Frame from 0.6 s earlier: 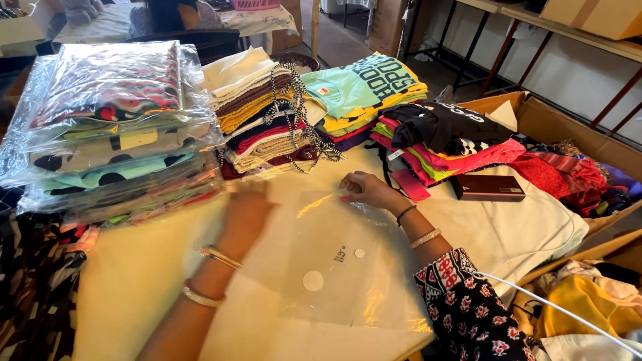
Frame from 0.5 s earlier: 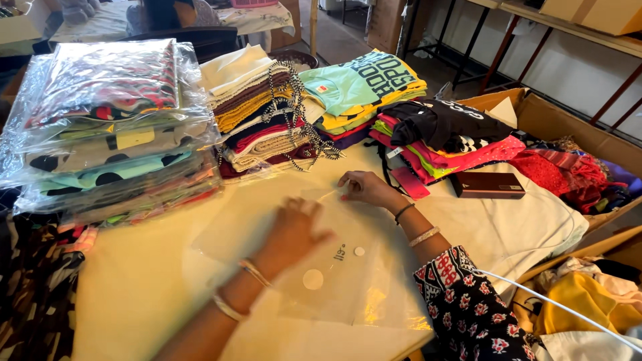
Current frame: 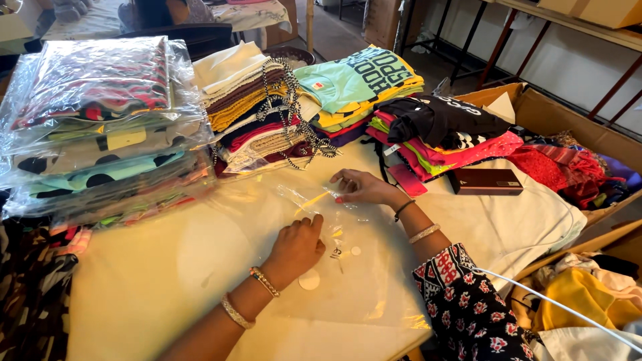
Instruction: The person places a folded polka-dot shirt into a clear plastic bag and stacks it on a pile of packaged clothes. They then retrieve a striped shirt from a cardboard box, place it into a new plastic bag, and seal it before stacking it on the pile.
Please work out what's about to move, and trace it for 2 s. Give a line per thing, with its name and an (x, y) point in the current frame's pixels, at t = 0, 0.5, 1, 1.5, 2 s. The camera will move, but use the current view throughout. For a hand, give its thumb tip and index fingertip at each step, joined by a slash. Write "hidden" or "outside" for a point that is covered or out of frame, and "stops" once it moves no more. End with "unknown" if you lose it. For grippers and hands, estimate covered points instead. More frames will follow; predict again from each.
clear plastic bag: (303, 255) (301, 256) (300, 253) (298, 245) (293, 245)
left hand: (315, 242)/(315, 228) (314, 249)/(311, 243) (325, 246)/(325, 218) (324, 239)/(324, 212) (322, 240)/(321, 213)
right hand: (338, 202)/(332, 184) (345, 209)/(329, 193) (361, 139)/(361, 133) (364, 90)/(380, 79) (379, 78)/(399, 75)

